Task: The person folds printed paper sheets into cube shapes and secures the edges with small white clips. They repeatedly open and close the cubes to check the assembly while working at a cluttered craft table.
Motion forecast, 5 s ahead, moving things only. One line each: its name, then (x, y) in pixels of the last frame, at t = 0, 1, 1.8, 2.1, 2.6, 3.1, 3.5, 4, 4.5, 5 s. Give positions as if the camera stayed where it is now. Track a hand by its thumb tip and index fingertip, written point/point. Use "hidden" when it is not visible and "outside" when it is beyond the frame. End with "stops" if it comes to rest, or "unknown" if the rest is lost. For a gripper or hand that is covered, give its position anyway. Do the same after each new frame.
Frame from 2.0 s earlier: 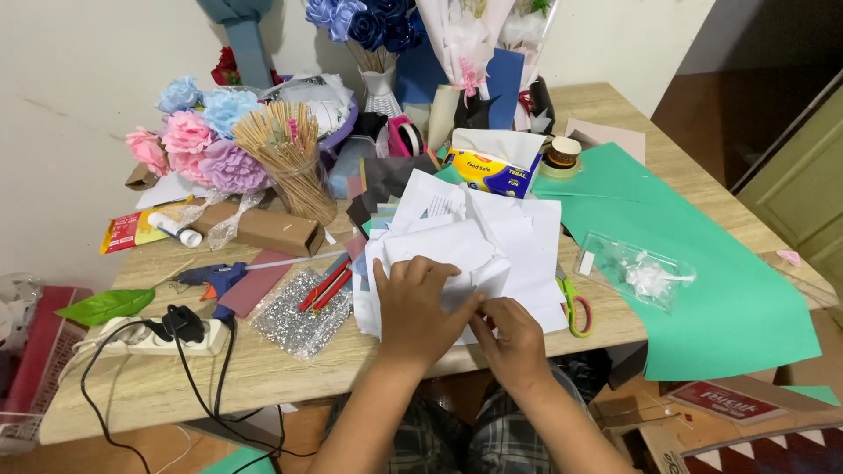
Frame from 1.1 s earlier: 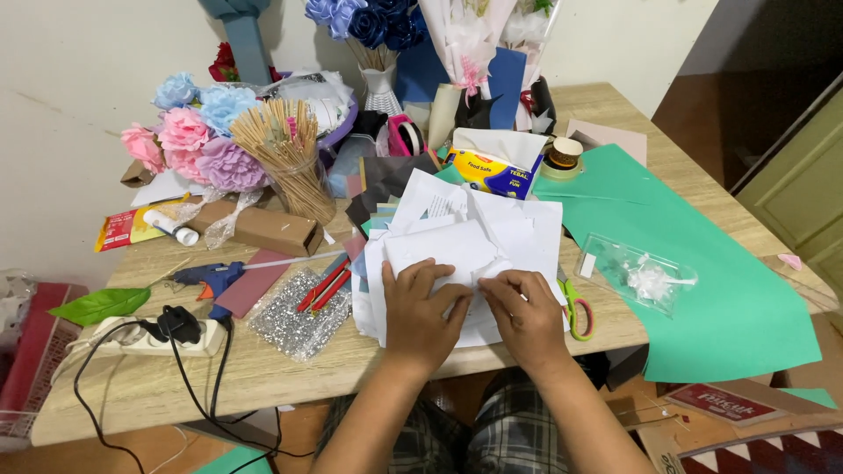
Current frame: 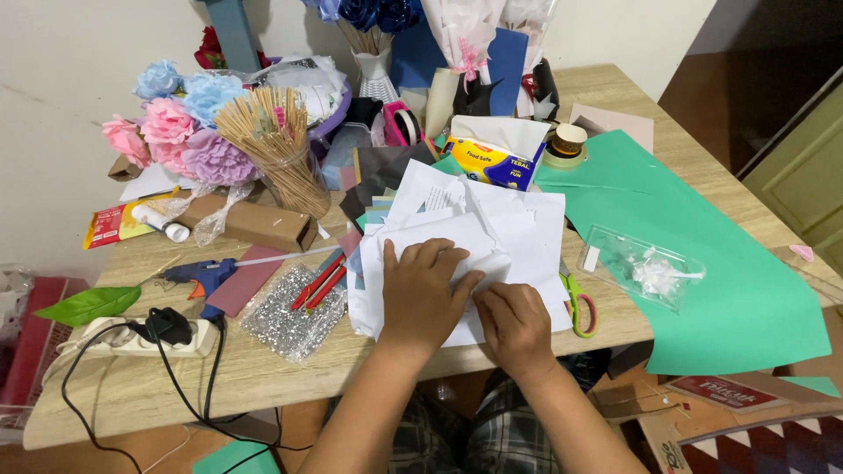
printed white paper sheet: (449, 257) (451, 262) (451, 261) (451, 262) (451, 261) (450, 264) (449, 266) (443, 277) stops
left hand: (477, 273)/(464, 256) (477, 271)/(462, 254) (477, 271)/(463, 255) (476, 270)/(462, 256) (477, 270)/(461, 255) (476, 272)/(464, 258) (475, 284)/(470, 270) (457, 325)/(461, 317) (447, 324)/(455, 338) (441, 327)/(453, 337)
right hand: (481, 291)/(480, 297) (485, 348)/(487, 345) (499, 374)/(494, 367) (499, 381)/(495, 376) (506, 394)/(504, 392) (505, 406)/(505, 405) (541, 387)/(552, 369) (497, 335)/(467, 316) (490, 332)/(480, 329) (521, 324)/(517, 325)

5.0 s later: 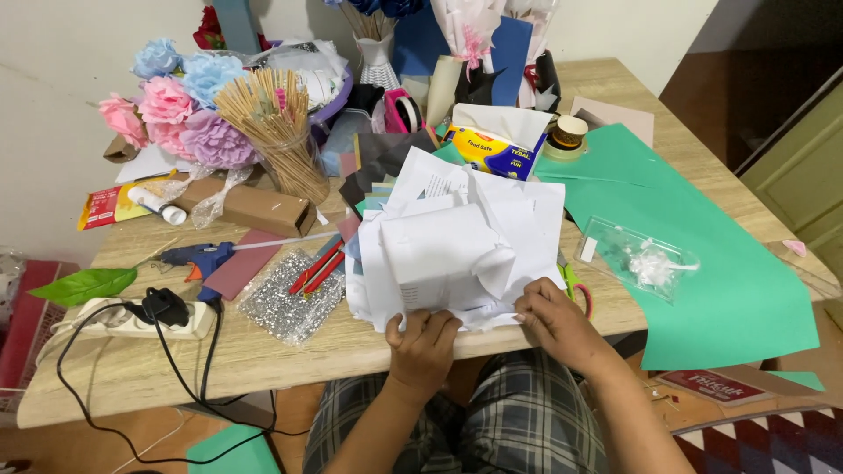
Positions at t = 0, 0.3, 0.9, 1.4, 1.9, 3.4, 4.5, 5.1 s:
paper-wrapped cube box: (444, 257) (444, 257) (444, 257) (444, 257) (444, 257) (446, 257) (419, 260) (440, 244)
printed white paper sheet: (447, 269) (446, 268) (448, 267) (447, 268) (448, 268) (447, 265) (432, 257) (439, 231)
left hand: (442, 316)/(454, 326) (448, 320)/(453, 331) (446, 322)/(455, 330) (450, 323)/(458, 325) (460, 324)/(461, 321) (443, 325)/(459, 309) (392, 299)/(374, 272) (409, 303)/(378, 268)
right hand: (521, 315)/(517, 316) (519, 330)/(515, 315) (534, 318)/(532, 305) (486, 350)/(488, 352) (465, 345)/(466, 339) (472, 290)/(477, 244) (511, 303)/(490, 287) (516, 296)/(520, 230)

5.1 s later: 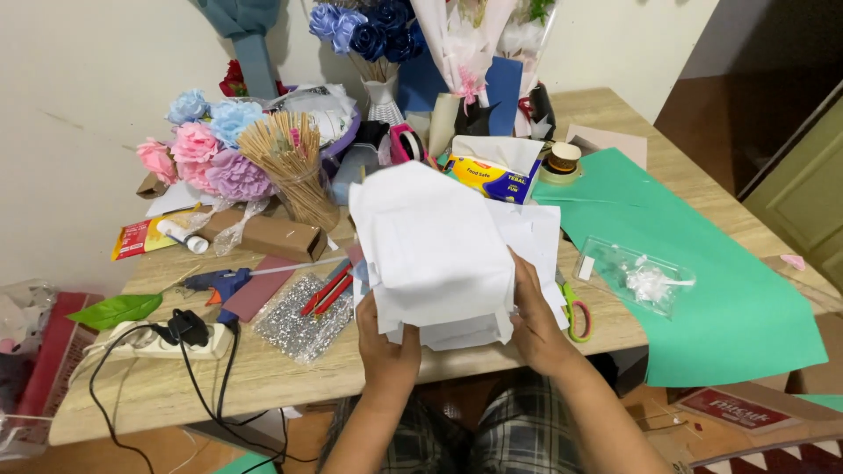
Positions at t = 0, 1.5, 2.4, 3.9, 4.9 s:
paper-wrapped cube box: (437, 263) (460, 281) (427, 291) (433, 280) (441, 276)
printed white paper sheet: (435, 250) (536, 239) (556, 248) (555, 260) (607, 225)
left hand: (409, 319)/(380, 286) (458, 318)/(443, 296) (418, 330)/(394, 315) (465, 316)/(453, 283) (458, 314)/(449, 286)
right hand: (508, 309)/(509, 247) (580, 259)/(573, 266) (610, 267)/(602, 276) (490, 334)/(505, 300) (615, 275)/(617, 273)

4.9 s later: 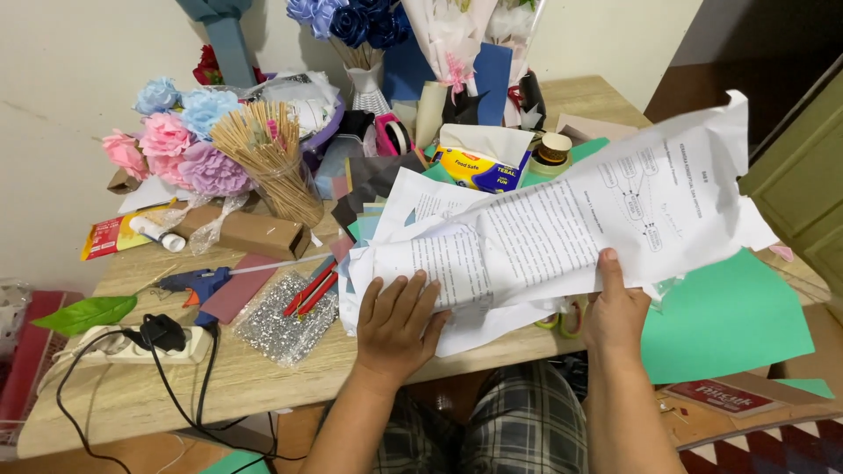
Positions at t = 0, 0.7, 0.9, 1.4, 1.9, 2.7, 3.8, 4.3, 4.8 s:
paper-wrapped cube box: (428, 273) (432, 270) (433, 270) (431, 264) (436, 263) (444, 263) (432, 272) (470, 271) (470, 271)
printed white paper sheet: (599, 217) (593, 231) (602, 210) (602, 220) (625, 204) (589, 134) (709, 61) (561, 147) (405, 251)
left hand: (446, 312)/(436, 284) (460, 308)/(438, 284) (471, 299)/(439, 284) (491, 305)/(466, 256) (486, 306)/(465, 260) (487, 312)/(463, 264) (491, 308)/(466, 263) (494, 333)/(458, 269) (419, 326)/(380, 271)
right hand: (607, 269)/(609, 267) (553, 287)/(544, 277) (545, 277)/(563, 260) (508, 302)/(522, 268) (526, 272)/(526, 258) (559, 240)/(543, 255) (716, 114)/(701, 146) (575, 271)/(549, 259) (494, 363)/(511, 394)

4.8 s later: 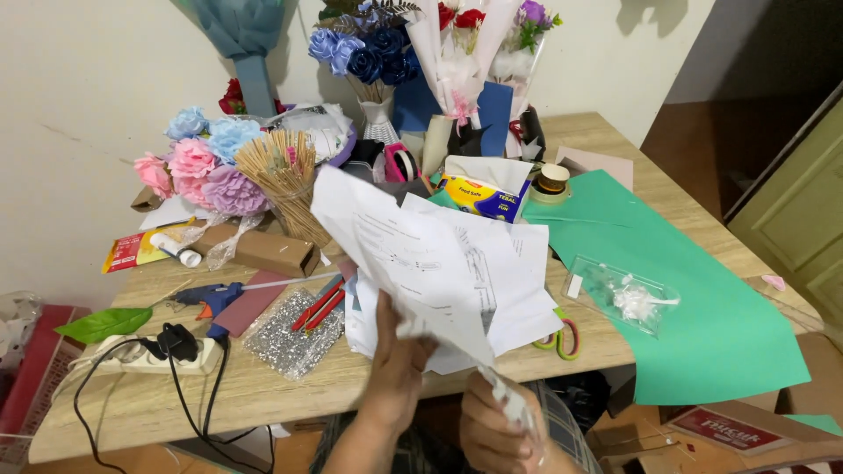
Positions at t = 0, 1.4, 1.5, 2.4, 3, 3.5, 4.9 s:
printed white paper sheet: (408, 270) (385, 312) (385, 310) (392, 317) (387, 320) (384, 329) (392, 363)
left hand: (420, 342)/(385, 289) (367, 339)/(352, 326) (365, 342)/(351, 332) (467, 420)/(476, 406) (456, 381)/(465, 371) (442, 390)/(448, 372) (425, 439)/(439, 430)
right hand: (491, 377)/(506, 406) (497, 380)/(533, 338) (477, 390)/(499, 349) (479, 395)/(468, 382) (475, 379)/(478, 367) (500, 389)/(494, 340) (506, 322)/(489, 303)

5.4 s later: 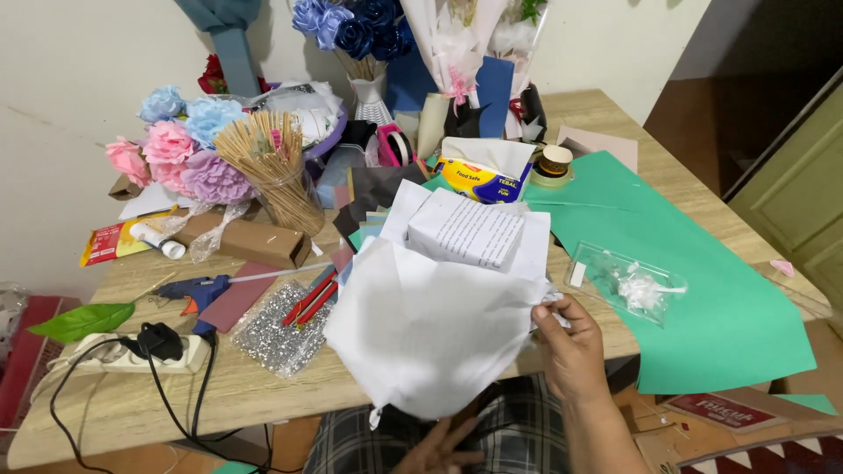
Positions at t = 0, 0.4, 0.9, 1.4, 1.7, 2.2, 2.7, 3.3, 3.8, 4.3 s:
printed white paper sheet: (432, 327) (423, 367) (338, 442) (390, 418) (374, 399) (375, 398) (377, 398) (371, 399) stops
left hand: (436, 434)/(454, 408) (394, 366)/(390, 349) (441, 361)/(439, 372) (459, 351)/(451, 360) (433, 321)/(433, 322) stops
right hand: (539, 312)/(545, 308) (525, 339)/(527, 332) (477, 380)/(510, 310) (478, 347)/(475, 342) (454, 319)/(451, 322) (458, 323)/(454, 329) (461, 343)/(459, 345) (497, 408)/(490, 401) (561, 463)/(553, 453) (475, 384)/(473, 376)

